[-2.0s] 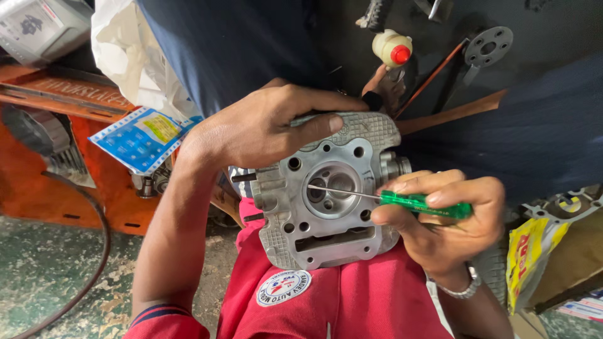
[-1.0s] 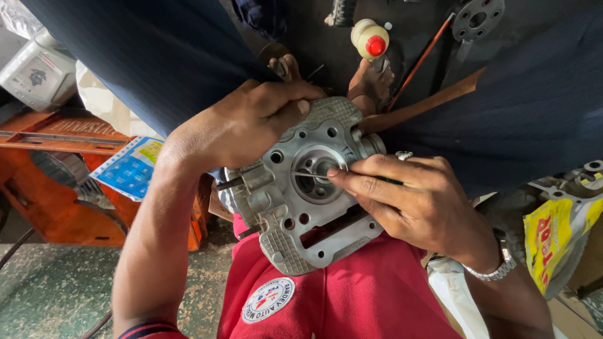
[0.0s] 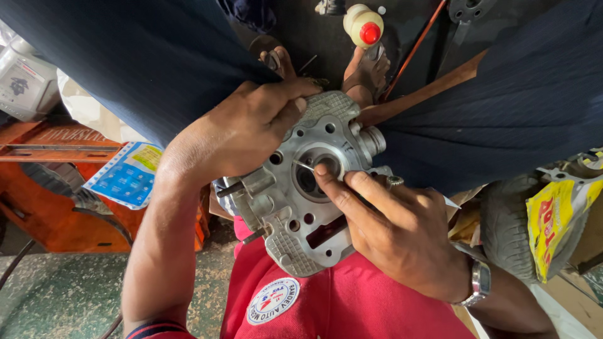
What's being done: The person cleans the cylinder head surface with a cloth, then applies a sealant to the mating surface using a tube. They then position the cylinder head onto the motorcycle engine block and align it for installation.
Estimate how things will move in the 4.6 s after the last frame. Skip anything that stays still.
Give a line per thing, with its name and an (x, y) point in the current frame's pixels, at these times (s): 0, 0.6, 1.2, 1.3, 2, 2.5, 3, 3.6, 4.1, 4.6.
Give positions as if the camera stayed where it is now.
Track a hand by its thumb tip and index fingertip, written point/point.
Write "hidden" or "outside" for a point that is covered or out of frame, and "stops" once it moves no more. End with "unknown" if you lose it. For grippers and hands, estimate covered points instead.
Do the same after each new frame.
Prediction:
green-handled screwdriver: (309, 168) (308, 172) (310, 176) (310, 176) (311, 180) (313, 179) (310, 186) (313, 180) (316, 173) (311, 181)
left hand: (297, 106)/(314, 89) (303, 106)/(318, 92) (304, 108)/(323, 89) stops
right hand: (351, 196)/(321, 177) (361, 199)/(323, 184) (363, 197)/(322, 183) (364, 198)/(324, 181) (361, 201)/(326, 185) (368, 202)/(327, 184) (358, 205)/(324, 195) (361, 202)/(326, 191) (358, 206)/(329, 176) (364, 212)/(326, 195)

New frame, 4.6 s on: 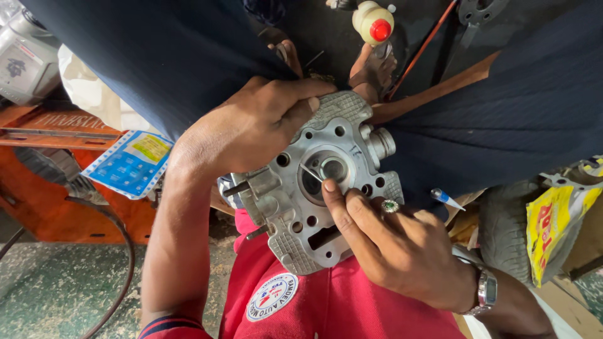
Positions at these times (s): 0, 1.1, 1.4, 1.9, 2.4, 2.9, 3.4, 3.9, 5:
aluminium cylinder head: (312, 184) (321, 185) (320, 189) (326, 191) (326, 193) (330, 191) (335, 191) (345, 194) (391, 129)
green-handled screwdriver: (318, 177) (374, 143) (397, 68) (358, 88) (367, 87) (287, 29) stops
dark cloth with white stripes: (225, 188) (225, 188) (225, 188) (225, 188) (225, 188) (225, 188) (225, 188) (225, 188) (263, 186)
left hand: (314, 105)/(333, 86) (317, 111)/(339, 96) (322, 110)/(343, 90) (325, 111)/(323, 88) (320, 105)/(317, 101) (310, 102)/(310, 99) (73, 7)/outside (200, 73)/(217, 33) (221, 189)/(231, 183)
right hand: (367, 210)/(330, 192) (412, 147)/(386, 133) (419, 82)/(415, 62) (384, 96)/(371, 75) (398, 92)/(384, 72) (338, 115)/(329, 105) (346, 129)/(331, 110) (357, 140)/(358, 117) (484, 53)/(456, 65)

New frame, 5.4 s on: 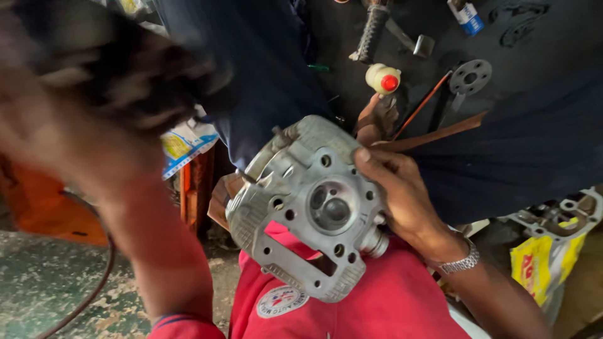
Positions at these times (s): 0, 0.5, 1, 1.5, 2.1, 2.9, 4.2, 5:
aluminium cylinder head: (309, 207) (306, 226) (311, 195) (301, 204) (319, 199) stops
dark cloth with white stripes: (122, 71) (396, 71) (478, 103) (377, 107) (373, 73) (364, 104) (412, 106) (417, 101)
left hand: (87, 58)/(94, 41) (435, 125)/(439, 109) (301, 119)/(317, 91) (298, 96)/(315, 86) (298, 92)/(317, 87) (298, 92)/(316, 90) (302, 91)/(317, 91) (303, 96)/(316, 94)
right hand: (362, 153)/(351, 170) (378, 135)/(395, 101) (503, 116)/(509, 97) (345, 183)/(323, 182) (384, 142)/(371, 119) (376, 175)/(351, 162) (407, 197)/(387, 174) (444, 144)/(438, 127)

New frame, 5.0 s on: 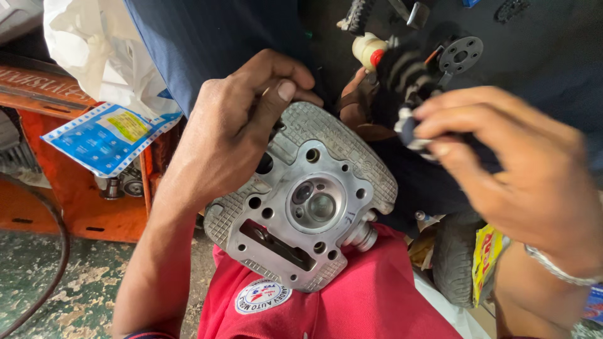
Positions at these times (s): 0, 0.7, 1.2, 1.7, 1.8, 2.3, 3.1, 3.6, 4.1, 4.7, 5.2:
aluminium cylinder head: (300, 200) (299, 199) (285, 199) (269, 197) (269, 197) (276, 197) (352, 161) (359, 161) (347, 167) (367, 164) (376, 161)
dark cloth with white stripes: (415, 94) (527, 130) stops
blue and white sealant tube: (426, 218) (426, 218) (426, 218) (418, 222) (426, 227) (362, 120) (487, 168) (491, 180) (484, 195) (503, 180) (510, 183)
left hand: (287, 82)/(302, 79) (281, 116)/(294, 101) (204, 136)/(215, 124) (189, 133)/(196, 125) (184, 137)/(192, 127) (191, 186)/(227, 178) (289, 73)/(324, 100) (300, 79)/(333, 105) (290, 83)/(321, 106) (314, 80)/(344, 110) (328, 80)/(363, 109)
right hand: (438, 143)/(434, 128) (497, 217)/(534, 191) (442, 218)/(455, 202) (409, 225)/(418, 213) (413, 231)/(424, 218) (368, 131)/(343, 117) (482, 183)/(459, 152) (479, 193)/(471, 164) (474, 212)/(462, 182) (499, 196)/(487, 165) (506, 201)/(504, 167)

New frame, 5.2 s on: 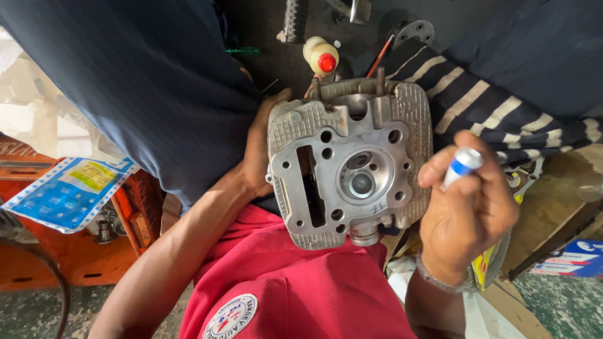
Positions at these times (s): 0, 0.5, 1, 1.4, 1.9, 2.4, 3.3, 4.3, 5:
aluminium cylinder head: (347, 162) (347, 170) (353, 174) stops
blue and white sealant tube: (460, 168) (469, 167) (443, 141) (437, 152) (445, 144) (463, 145) (456, 173) (455, 202) (442, 219)
left hand: (282, 91)/(323, 113) (282, 98)/(326, 121) (287, 108)/(335, 130) (289, 108)/(337, 126) (292, 104)/(338, 119) (290, 105)/(337, 119) (289, 101)/(334, 118) (285, 100)/(337, 120) (285, 100)/(339, 121)
right hand: (469, 184)/(465, 148) (466, 172)/(489, 168) (439, 142)/(469, 129) (441, 149)/(473, 137) (444, 147)/(474, 139) (455, 140)/(483, 138) (453, 167)/(478, 159) (456, 199)/(477, 193) (442, 217)/(461, 210)

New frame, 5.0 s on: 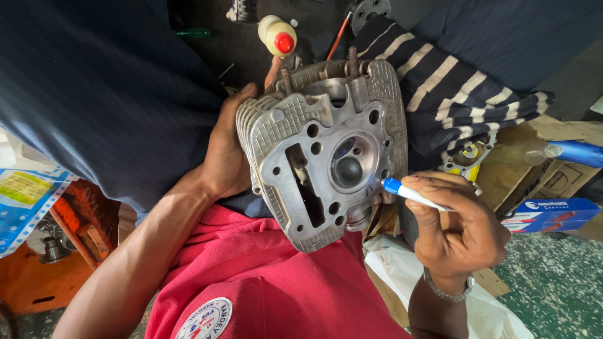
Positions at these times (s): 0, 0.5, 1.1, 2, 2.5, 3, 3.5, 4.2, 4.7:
aluminium cylinder head: (323, 154) (325, 154) (326, 154) (331, 154) (331, 153) (333, 153) (335, 153) stops
blue and white sealant tube: (415, 195) (412, 188) (402, 204) (379, 220) (376, 234) (367, 235) (375, 222) (364, 197) (377, 171)
left hand: (246, 86)/(304, 105) (249, 85)/(305, 101) (249, 86)/(305, 101) (251, 87)/(284, 61) (256, 84)/(308, 78) (255, 84)/(288, 56) (257, 90)/(286, 60) (260, 88)/(285, 57) (266, 84)/(317, 82)
right hand: (414, 194)/(431, 185) (412, 182)/(431, 175) (404, 201)/(420, 194) (384, 211)/(394, 211) (375, 231)/(391, 230) (352, 230)/(359, 216) (382, 209)/(387, 207) (368, 190)/(381, 185) (373, 176)/(387, 157)

